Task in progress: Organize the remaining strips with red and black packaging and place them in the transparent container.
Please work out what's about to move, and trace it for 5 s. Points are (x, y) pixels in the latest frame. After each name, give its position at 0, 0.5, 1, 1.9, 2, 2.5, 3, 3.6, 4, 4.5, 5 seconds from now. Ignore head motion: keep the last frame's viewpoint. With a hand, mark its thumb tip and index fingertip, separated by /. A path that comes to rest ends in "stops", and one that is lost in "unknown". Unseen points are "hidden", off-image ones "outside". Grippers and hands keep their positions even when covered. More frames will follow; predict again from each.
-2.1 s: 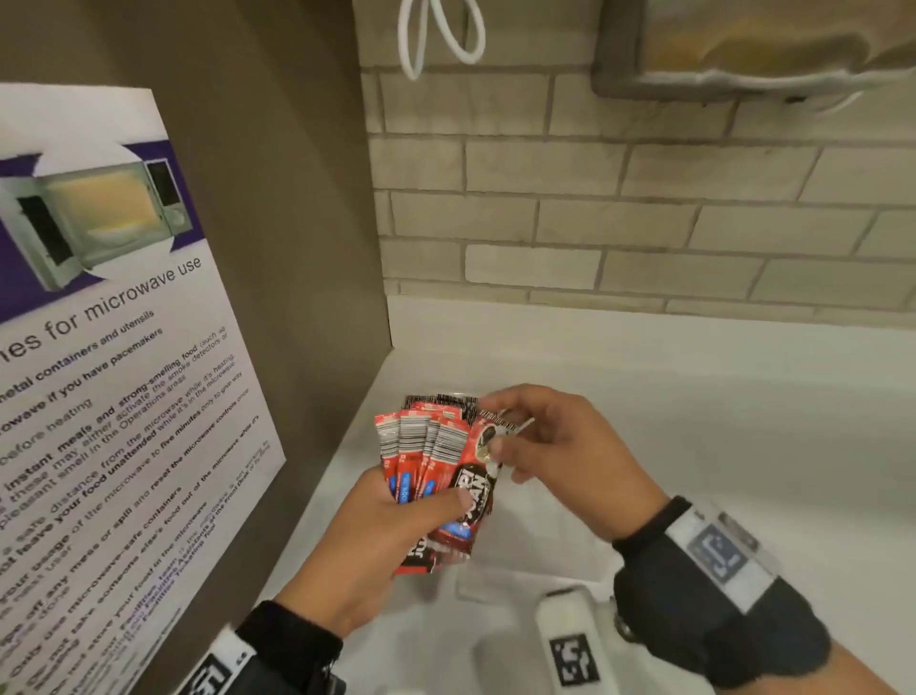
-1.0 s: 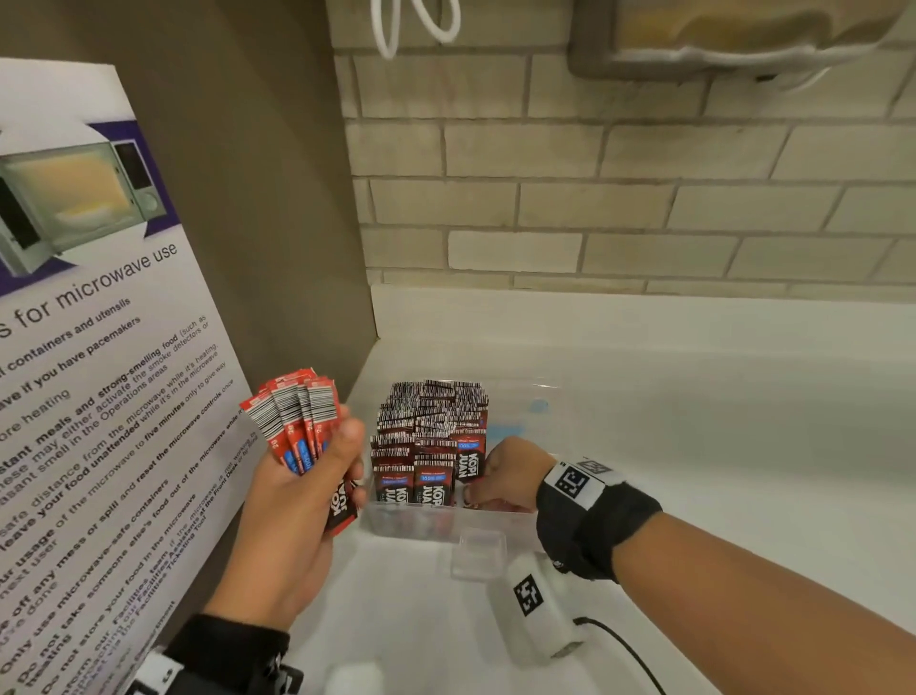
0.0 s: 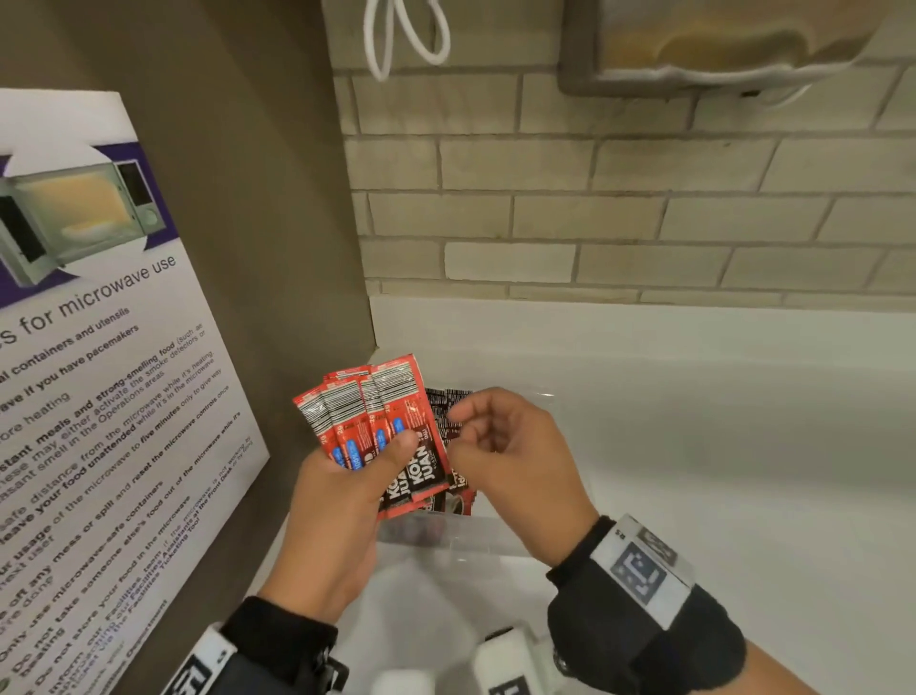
bunch of red and black coffee sachets: (372, 434) (372, 436) (358, 421) (313, 472) (312, 469) (322, 462) (371, 427) (396, 432) (322, 426) (322, 451) (344, 466)
red and black coffee sachet: hidden (422, 413) (450, 422) (466, 478) (466, 474) (458, 474) hidden hidden hidden hidden hidden
red and black coffee sachet: hidden hidden hidden hidden hidden hidden (440, 412) (446, 464) (479, 453) (457, 482) (458, 482)
left hand: (414, 441)/(412, 408) (429, 437)/(426, 409) (419, 438)/(409, 403) (348, 477)/(358, 432) (349, 472)/(359, 433) (360, 468)/(358, 431) (422, 447)/(422, 405) (424, 477)/(424, 441) (364, 432)/(379, 421) (387, 453)/(381, 435) (384, 473)/(398, 444)
right hand: (450, 450)/(444, 422) (428, 444)/(426, 429) (483, 396)/(482, 372) (464, 502)/(471, 495) (470, 489)/(474, 487) (465, 500)/(491, 479) (440, 423)/(445, 403) (461, 438)/(453, 430) (503, 492)/(511, 479) (467, 511)/(484, 507) (470, 513)/(472, 513)

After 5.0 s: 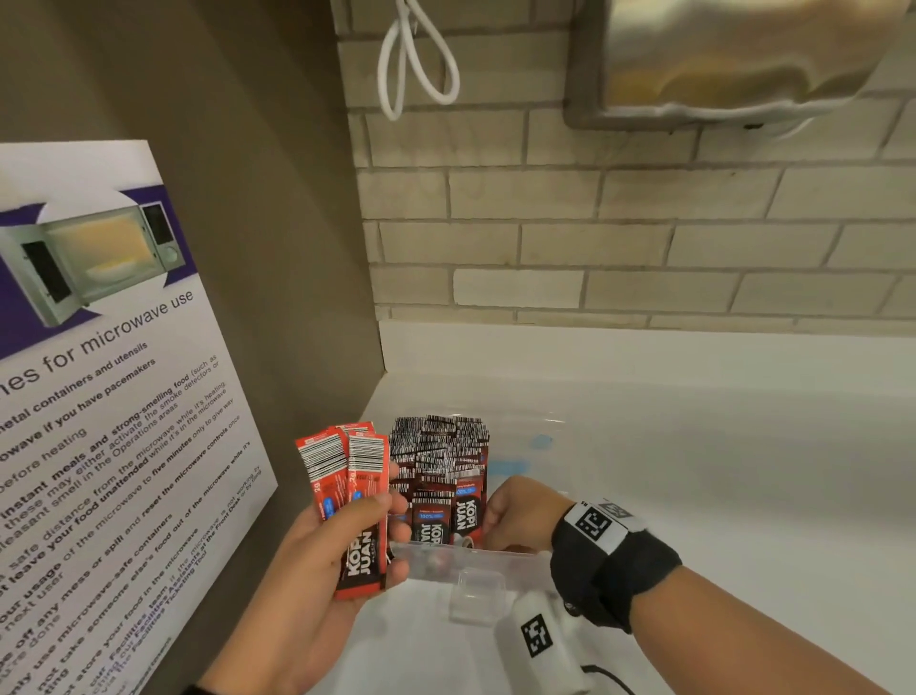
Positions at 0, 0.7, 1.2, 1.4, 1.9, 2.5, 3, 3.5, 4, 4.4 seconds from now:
bunch of red and black coffee sachets: (352, 499) (396, 458) (412, 456) (415, 460) (297, 393) (303, 486) (342, 505) (372, 469) (387, 476) (352, 423)
red and black coffee sachet: hidden (436, 462) (455, 469) (461, 490) (505, 472) (471, 514) (478, 515) hidden hidden hidden
red and black coffee sachet: hidden hidden hidden hidden hidden hidden hidden (405, 463) (420, 498) (427, 455)
left hand: (392, 507)/(406, 476) (432, 467)/(442, 432) (450, 477)/(457, 442) (435, 495)/(450, 462) (343, 406)/(347, 378) (349, 515)/(359, 457) (359, 513)/(397, 475) (404, 482)/(416, 442) (409, 495)/(423, 475) (385, 440)/(391, 415)
right hand: (479, 545)/(481, 545) (432, 499)/(435, 479) (476, 454)/(456, 422) (496, 453)/(481, 437) (526, 490)/(518, 493) (478, 523)/(499, 527) (514, 508)/(506, 508) (412, 499)/(419, 477) (438, 450)/(413, 407) (468, 454)/(473, 446)

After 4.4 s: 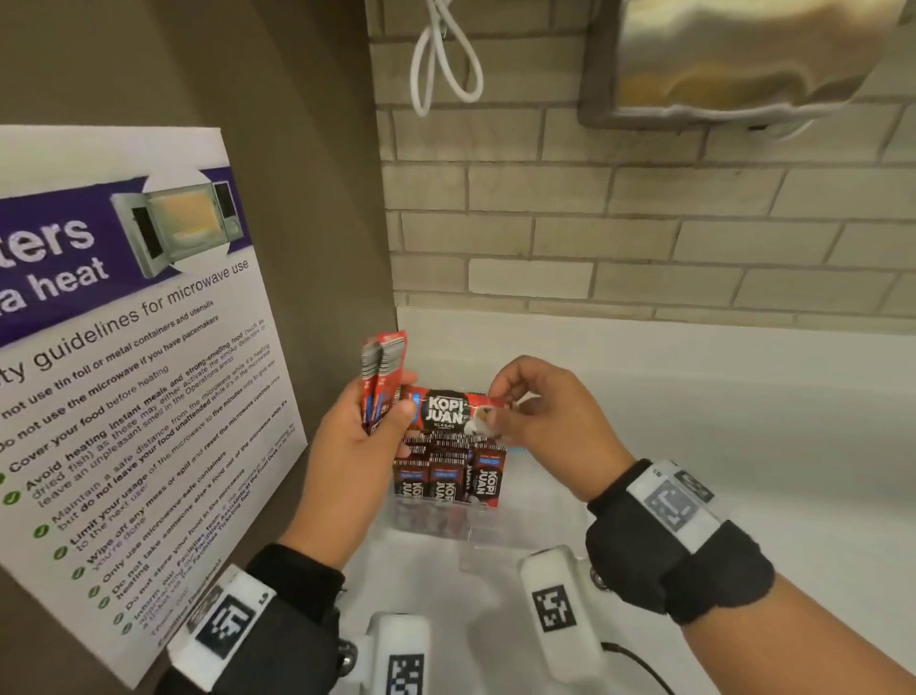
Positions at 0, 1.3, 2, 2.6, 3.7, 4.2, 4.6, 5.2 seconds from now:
bunch of red and black coffee sachets: (382, 380) (358, 423) (367, 446) (410, 414) hidden hidden hidden hidden
red and black coffee sachet: (447, 413) (489, 479) (483, 482) hidden hidden hidden hidden hidden
red and black coffee sachet: hidden hidden hidden (433, 411) (495, 432) (480, 480) (480, 485) hidden
red and black coffee sachet: hidden hidden hidden hidden (417, 390) (372, 432) (373, 451) (410, 466)
left hand: (411, 397)/(417, 374) (390, 437)/(394, 416) (387, 440)/(405, 422) (431, 419)/(448, 395) (458, 409)/(459, 397) (406, 437)/(416, 432) (388, 442)/(423, 433) (396, 402)/(444, 439)
right hand: (482, 414)/(488, 405) (503, 493)/(507, 494) (496, 500)/(505, 487) (435, 449)/(435, 426) (515, 435)/(510, 436) (495, 495)/(500, 491) (514, 494)/(501, 499) (440, 425)/(375, 378)

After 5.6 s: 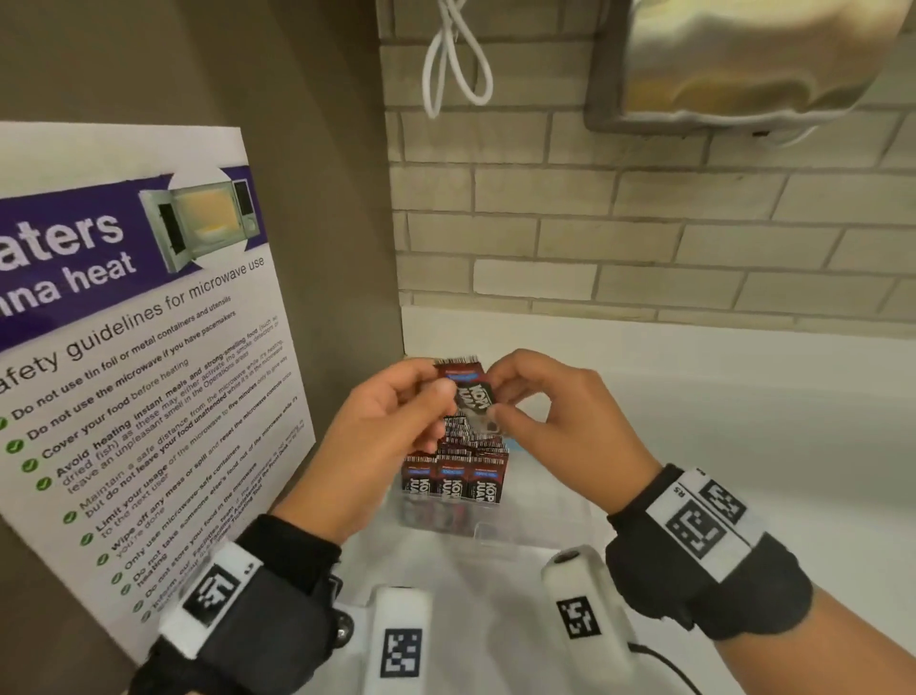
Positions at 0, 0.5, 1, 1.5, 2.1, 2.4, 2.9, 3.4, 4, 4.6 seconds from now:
red and black coffee sachet: (469, 397) (495, 466) (489, 479) (490, 485) hidden hidden hidden hidden hidden hidden
stack of red and black coffee sachets: (455, 459) (455, 459) (455, 459) (455, 459) (462, 442) (459, 436) (459, 433) (457, 437) stops
left hand: (457, 381)/(458, 380) (394, 437)/(412, 421) (390, 467)/(388, 435) (425, 538)/(436, 454) (393, 411)/(424, 402) (400, 397)/(425, 390) (401, 388)/(430, 386) (392, 386)/(424, 384) (406, 387)/(440, 386) (411, 380)/(443, 378)
right hand: (484, 403)/(482, 396) (506, 465)/(513, 470) (501, 472)/(506, 461) (499, 472)/(490, 461) (538, 374)/(506, 397) (537, 384)/(493, 400) (520, 391)/(460, 406) (512, 395)/(453, 413) (507, 390)/(447, 411) (511, 389)/(449, 406)

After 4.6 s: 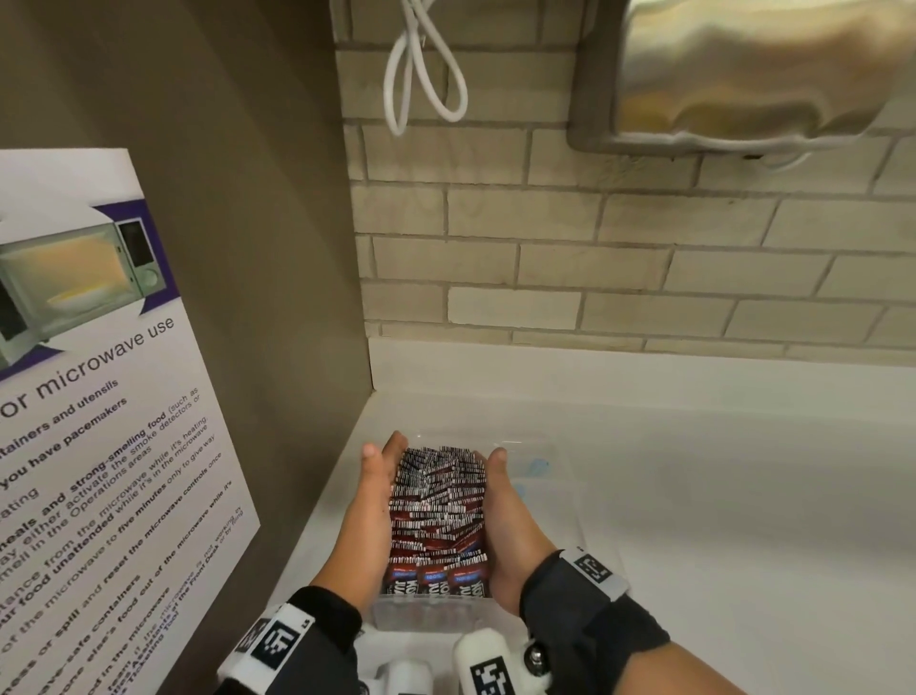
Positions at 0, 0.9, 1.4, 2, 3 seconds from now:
left hand: (378, 446)/(417, 434) (383, 623)/(408, 501) (444, 649)/(392, 484) (452, 612)/(403, 461) (441, 628)/(388, 462)
right hand: (497, 450)/(425, 470) (533, 571)/(507, 495) (490, 611)/(491, 467) (459, 605)/(459, 486) (478, 612)/(475, 478)

